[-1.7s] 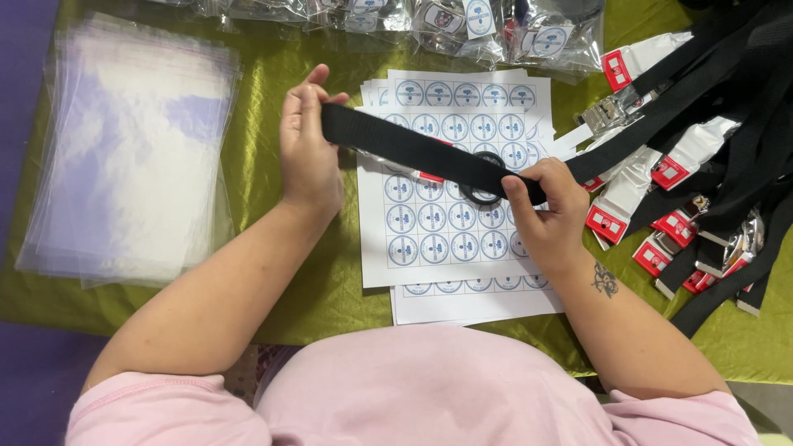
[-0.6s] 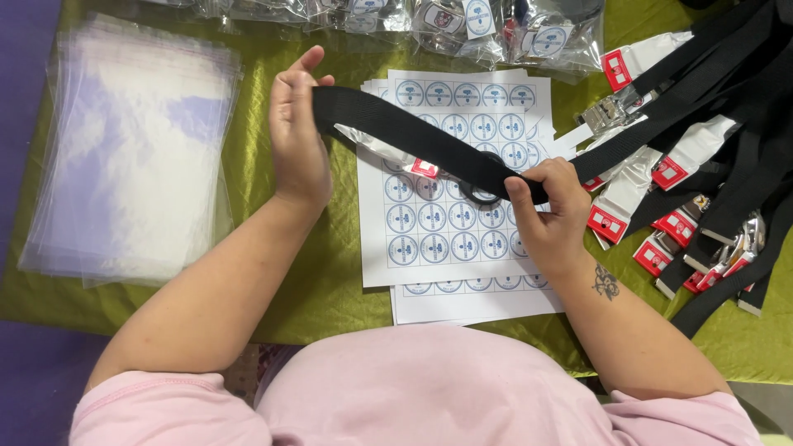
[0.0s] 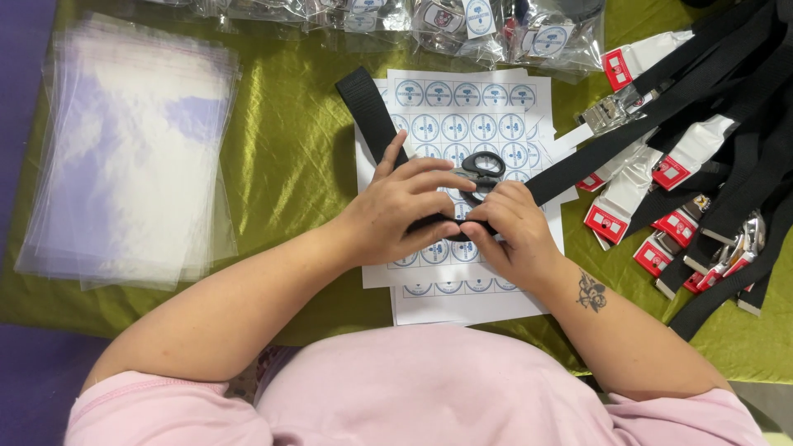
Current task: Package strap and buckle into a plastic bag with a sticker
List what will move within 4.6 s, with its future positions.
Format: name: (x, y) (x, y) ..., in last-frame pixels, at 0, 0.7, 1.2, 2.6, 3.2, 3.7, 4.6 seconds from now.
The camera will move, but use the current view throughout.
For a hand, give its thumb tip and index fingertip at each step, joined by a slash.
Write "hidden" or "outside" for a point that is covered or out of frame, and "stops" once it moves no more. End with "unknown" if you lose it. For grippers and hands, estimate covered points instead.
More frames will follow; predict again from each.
black strap with red-tagged buckle: (434, 225) (436, 164) (428, 225) (352, 148) (403, 146) (396, 132) (273, 204)
left hand: (461, 230)/(451, 218) (418, 151)/(428, 120) (460, 256)/(453, 221) (441, 220)/(438, 212) (396, 127)/(389, 134) (379, 109)/(371, 122) (445, 205)/(446, 199)
right hand: (459, 222)/(466, 223) (517, 175)/(517, 182) (449, 228)/(459, 224) (446, 228)/(454, 226) (520, 158)/(520, 164) (529, 155)/(550, 139) (495, 194)/(508, 192)

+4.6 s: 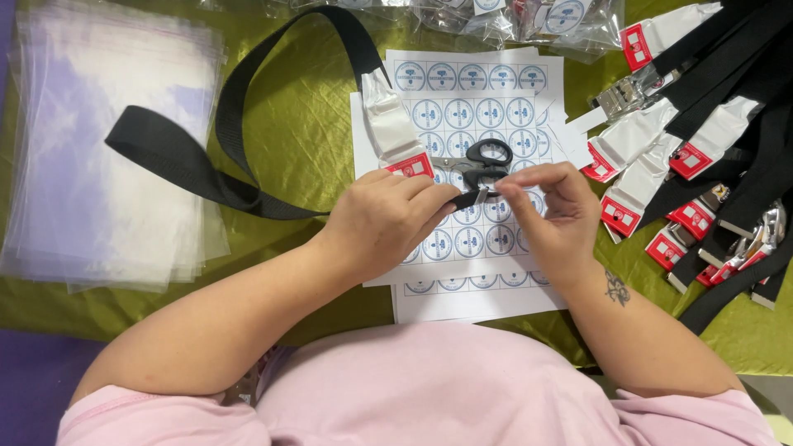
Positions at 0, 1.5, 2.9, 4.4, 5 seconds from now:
black strap with red-tagged buckle: (266, 202) (213, 189) (288, 188) (303, 151) (302, 155)
black-handled scissors: (472, 165) (476, 191) (516, 131) stops
left hand: (450, 201)/(450, 195) (422, 182)/(424, 174) (430, 201)/(429, 201) (430, 234)/(437, 226) (433, 201)/(465, 171)
right hand: (503, 187)/(517, 185) (496, 231)/(509, 191) (607, 118)/(599, 114) (512, 190)/(493, 188) (459, 239)/(468, 226)

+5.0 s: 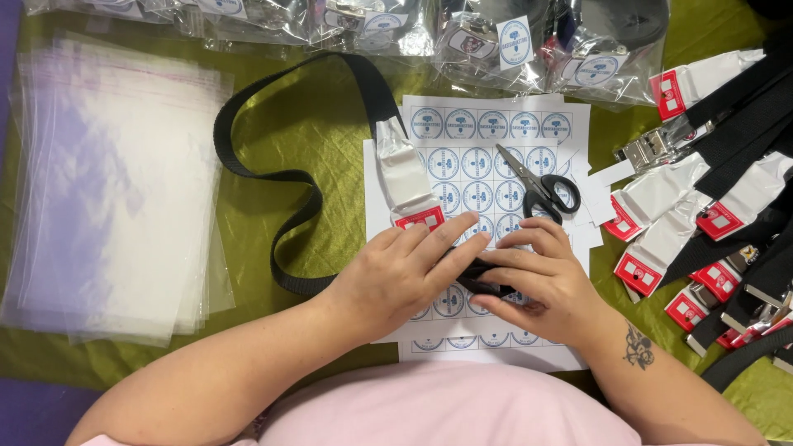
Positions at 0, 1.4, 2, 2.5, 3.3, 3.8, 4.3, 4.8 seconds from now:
black strap with red-tagged buckle: (312, 204) (448, 248) (479, 260) (478, 245) (469, 253) (477, 252) (471, 248) (485, 240)
left hand: (446, 257)/(483, 234) (449, 272)/(448, 272) (445, 286)/(450, 281) (450, 286)/(461, 274) (455, 259)/(472, 242) (451, 282)/(466, 269) (455, 276)/(462, 272) (444, 284)/(450, 274)
right hand: (471, 295)/(482, 281) (485, 275)/(470, 263) (513, 251)/(492, 255) (500, 256)/(476, 249) (487, 272)/(474, 265) (512, 241)/(510, 234) (474, 285)/(472, 237) (522, 244)/(492, 245)

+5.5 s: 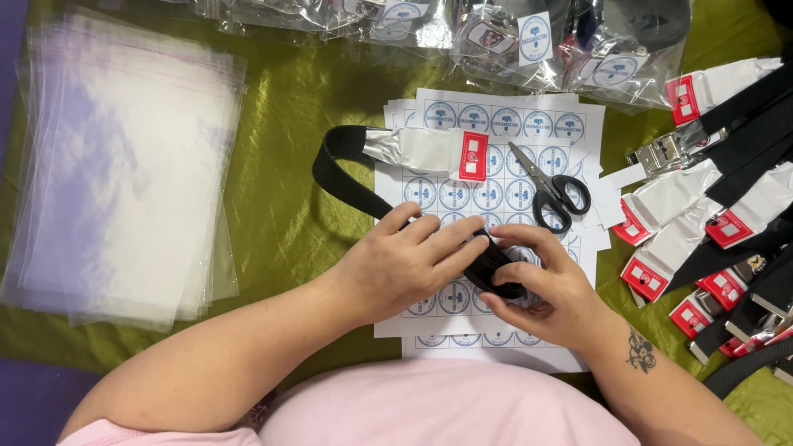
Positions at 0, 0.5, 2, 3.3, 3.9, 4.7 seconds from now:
black strap with red-tagged buckle: (489, 263) (485, 254) (496, 242) (486, 227) (487, 199) (492, 167)
left hand: (464, 259)/(479, 238) (458, 265)/(466, 250) (452, 229)/(457, 227) (463, 254)/(462, 215) (463, 249)/(450, 241) (589, 422)/(565, 415)
right hand: (487, 289)/(496, 281) (517, 259)/(488, 243) (537, 246)/(507, 270) (487, 271)/(498, 250) (510, 237)/(506, 226) (517, 202)/(516, 188)

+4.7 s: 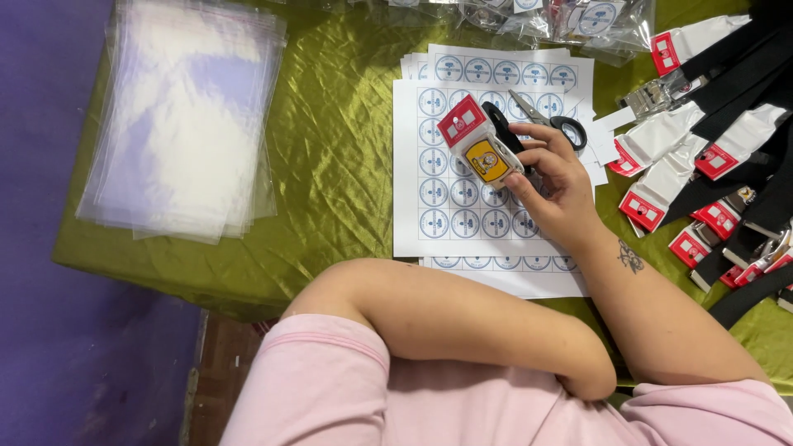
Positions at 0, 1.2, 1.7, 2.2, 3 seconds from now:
black strap with red-tagged buckle: (487, 146) (479, 146) (478, 147) (476, 156) (503, 151)
clear plastic bag: hidden hidden hidden (182, 119) (309, 79)
left hand: (590, 392)/(568, 392) (585, 400)/(577, 412) (596, 380)/(609, 383) (260, 128)/(222, 108) (284, 161)/(298, 155)
right hand: (510, 174)/(509, 165) (504, 178)/(502, 165) (502, 179)/(500, 167) (495, 187)/(500, 177) (518, 183)/(524, 165)

